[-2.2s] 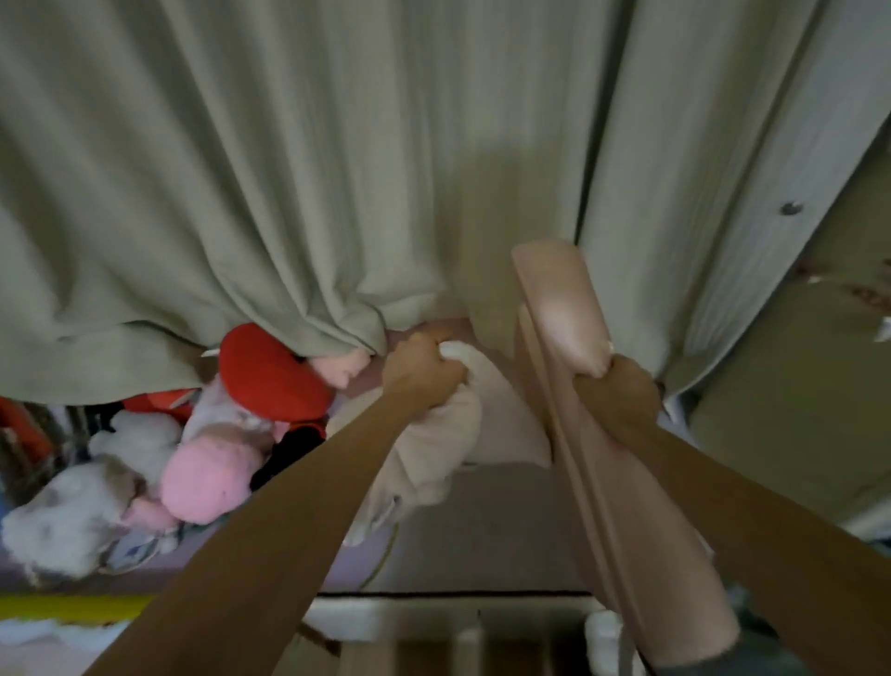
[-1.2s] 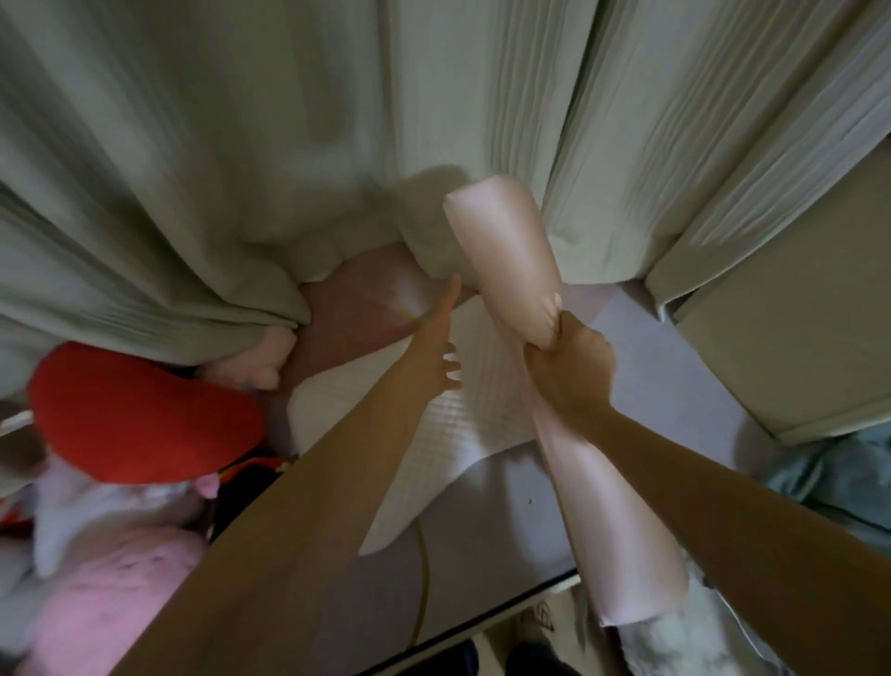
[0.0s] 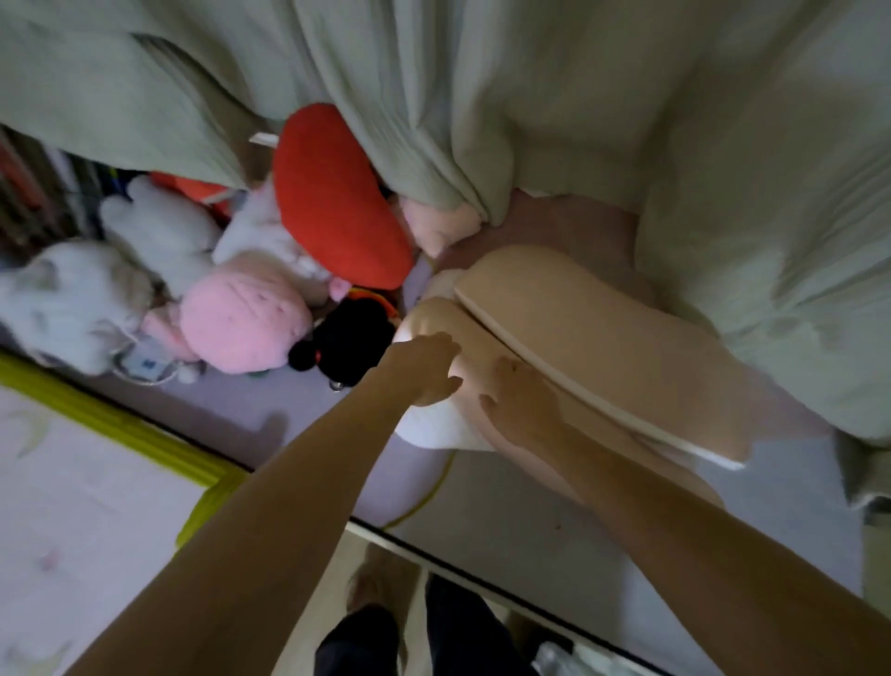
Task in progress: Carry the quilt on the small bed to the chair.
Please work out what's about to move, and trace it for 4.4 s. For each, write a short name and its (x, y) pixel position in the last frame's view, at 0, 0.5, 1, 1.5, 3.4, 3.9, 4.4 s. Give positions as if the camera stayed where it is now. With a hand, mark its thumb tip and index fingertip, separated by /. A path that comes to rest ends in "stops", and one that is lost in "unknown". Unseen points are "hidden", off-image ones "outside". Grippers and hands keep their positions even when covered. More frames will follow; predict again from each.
pink satin pillow: (585, 369) (611, 378) stops
left hand: (461, 378)/(458, 338) outside outside outside unknown
right hand: (480, 387)/(502, 356) outside outside outside unknown

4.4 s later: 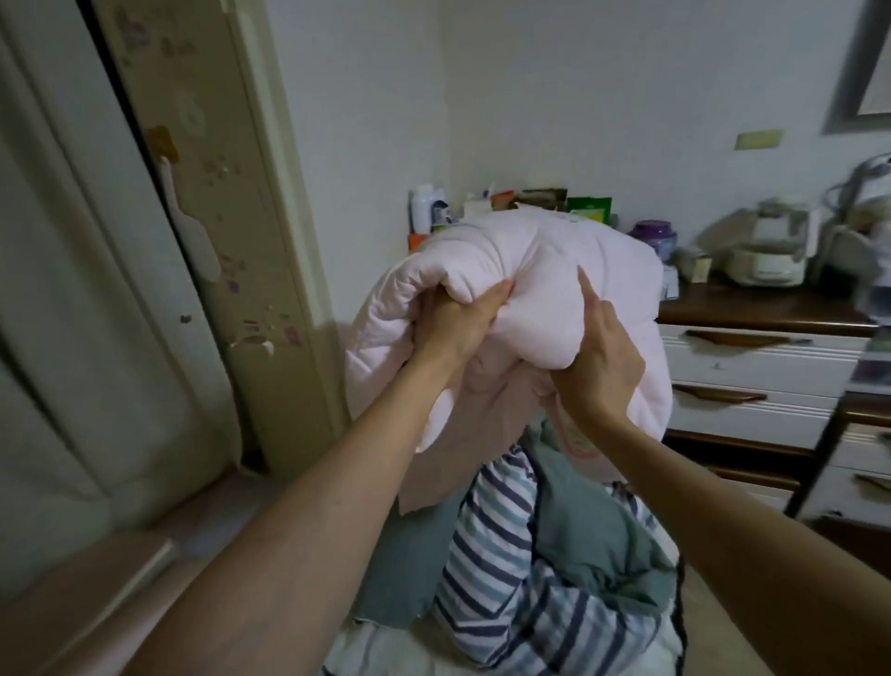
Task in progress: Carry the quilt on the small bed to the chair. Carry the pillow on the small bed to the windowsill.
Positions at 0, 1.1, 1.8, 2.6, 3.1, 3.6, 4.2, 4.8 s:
light pink quilt: (515, 328) (498, 383) (507, 374) hidden hidden hidden hidden hidden
left hand: (518, 274)/(465, 258) (510, 386)/(486, 366) (469, 393)/(452, 386) unknown
right hand: (545, 330)/(588, 265) (510, 427)/(523, 382) (481, 392)/(486, 380) unknown

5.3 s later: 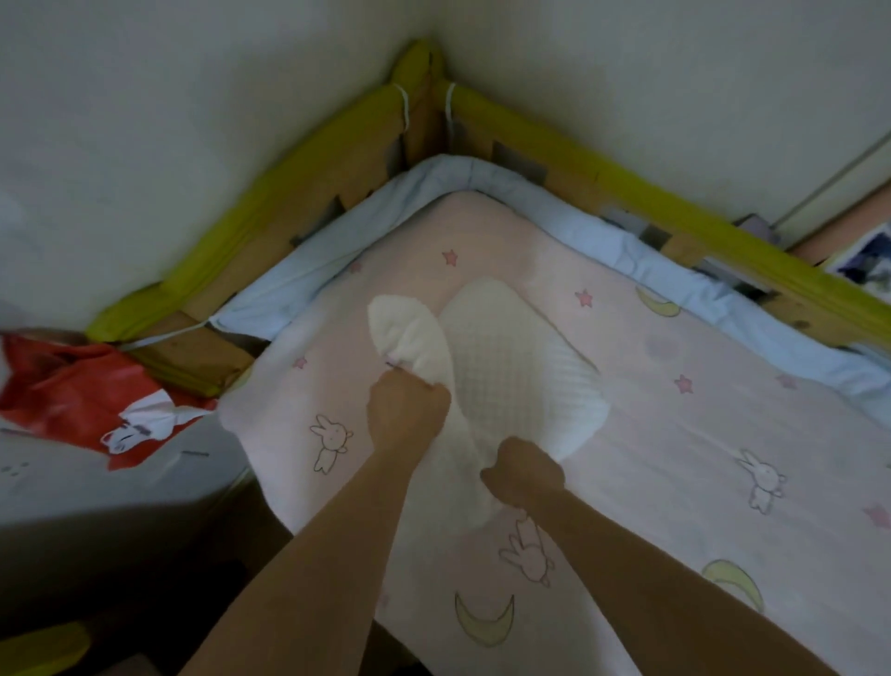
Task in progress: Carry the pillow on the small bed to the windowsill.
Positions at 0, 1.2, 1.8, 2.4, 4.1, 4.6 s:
white quilted child's pillow: (480, 397) (565, 546) hidden hidden hidden hidden
left hand: (431, 385)/(422, 395) (522, 453)/(502, 452) unknown
right hand: (489, 463)/(499, 464) (636, 510)/(654, 494) unknown

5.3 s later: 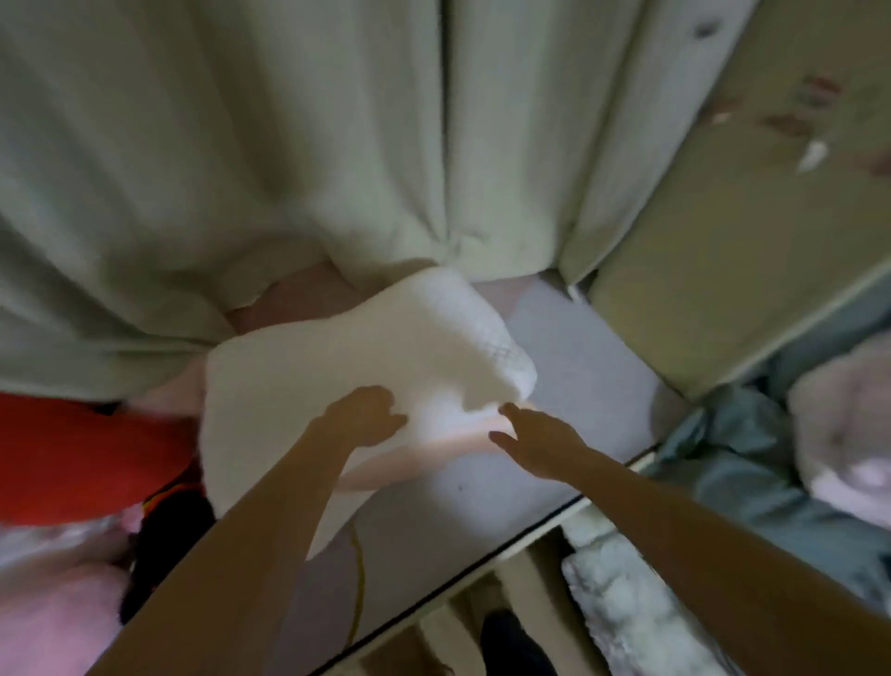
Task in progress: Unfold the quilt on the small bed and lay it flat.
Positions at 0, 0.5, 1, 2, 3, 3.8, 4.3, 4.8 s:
light pink quilt: (846, 425) (846, 425) outside outside outside hidden hidden hidden
left hand: (408, 412)/(391, 392) outside/(855, 528) outside outside unknown
right hand: (495, 431)/(504, 409) outside outside outside unknown

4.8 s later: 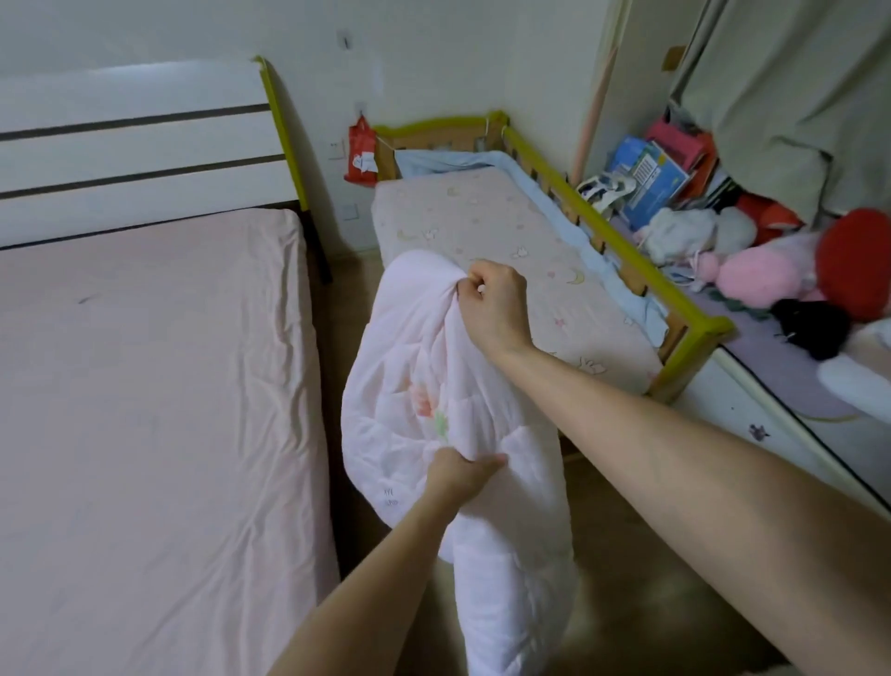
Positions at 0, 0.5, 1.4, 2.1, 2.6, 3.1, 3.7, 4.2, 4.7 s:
light pink quilt: (459, 453) (439, 450) (460, 439) (355, 446) (332, 430) (349, 463) (308, 431) (344, 455) (377, 402)
left hand: (507, 450)/(464, 451) (388, 272)/(387, 290) (401, 368)/(418, 335) (294, 268)/(306, 265) (352, 357)/(293, 219) (343, 360)/(314, 234) (224, 265)/(223, 245) (340, 371)/(275, 273) (324, 243)/(316, 216)
right hand: (479, 288)/(488, 294) (439, 462)/(474, 367) (450, 282)/(462, 291) (382, 419)/(378, 398) (335, 272)/(316, 259) (325, 275)/(316, 263) (354, 368)/(356, 369) (313, 270)/(303, 278) (441, 351)/(441, 348)

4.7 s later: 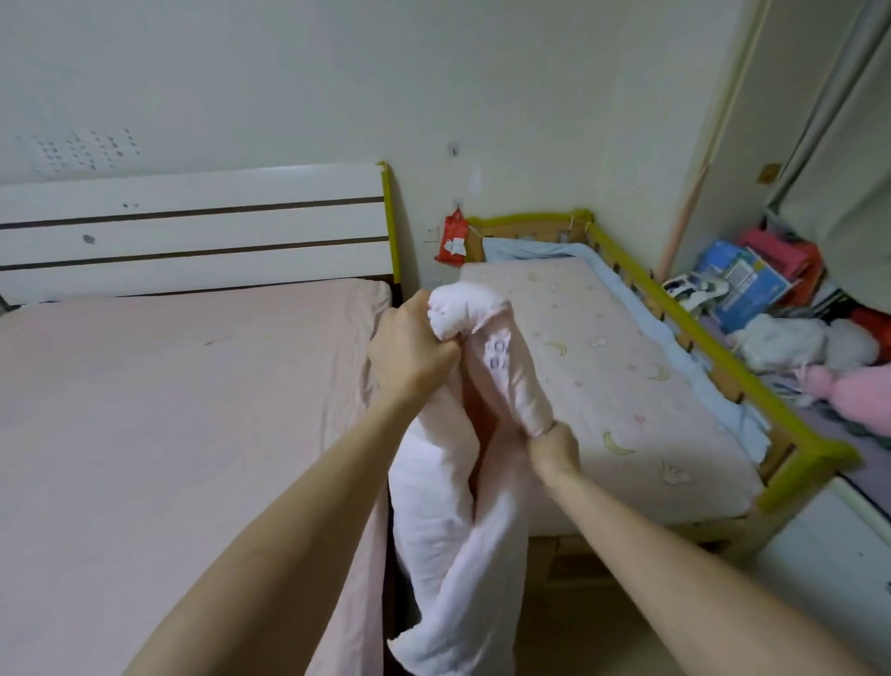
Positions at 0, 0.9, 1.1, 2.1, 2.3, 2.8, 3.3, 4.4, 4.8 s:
light pink quilt: (466, 481) (557, 420) (633, 438) (608, 335) (590, 272) (524, 211) (486, 193) (494, 255) (506, 281)
left hand: (446, 333)/(442, 311) (488, 273)/(490, 233) (571, 284)/(571, 252) (543, 225)/(551, 198) (527, 197)/(533, 176) (484, 174)/(486, 159) (495, 168)/(483, 157) (495, 237)/(494, 237) (519, 261)/(521, 263)
right hand: (528, 438)/(527, 435) (759, 285)/(736, 254) (810, 323)/(792, 283) (819, 179)/(810, 151) (727, 146)/(718, 129) (603, 138)/(598, 131) (555, 146)/(554, 140) (523, 240)/(531, 237) (534, 269)/(544, 271)

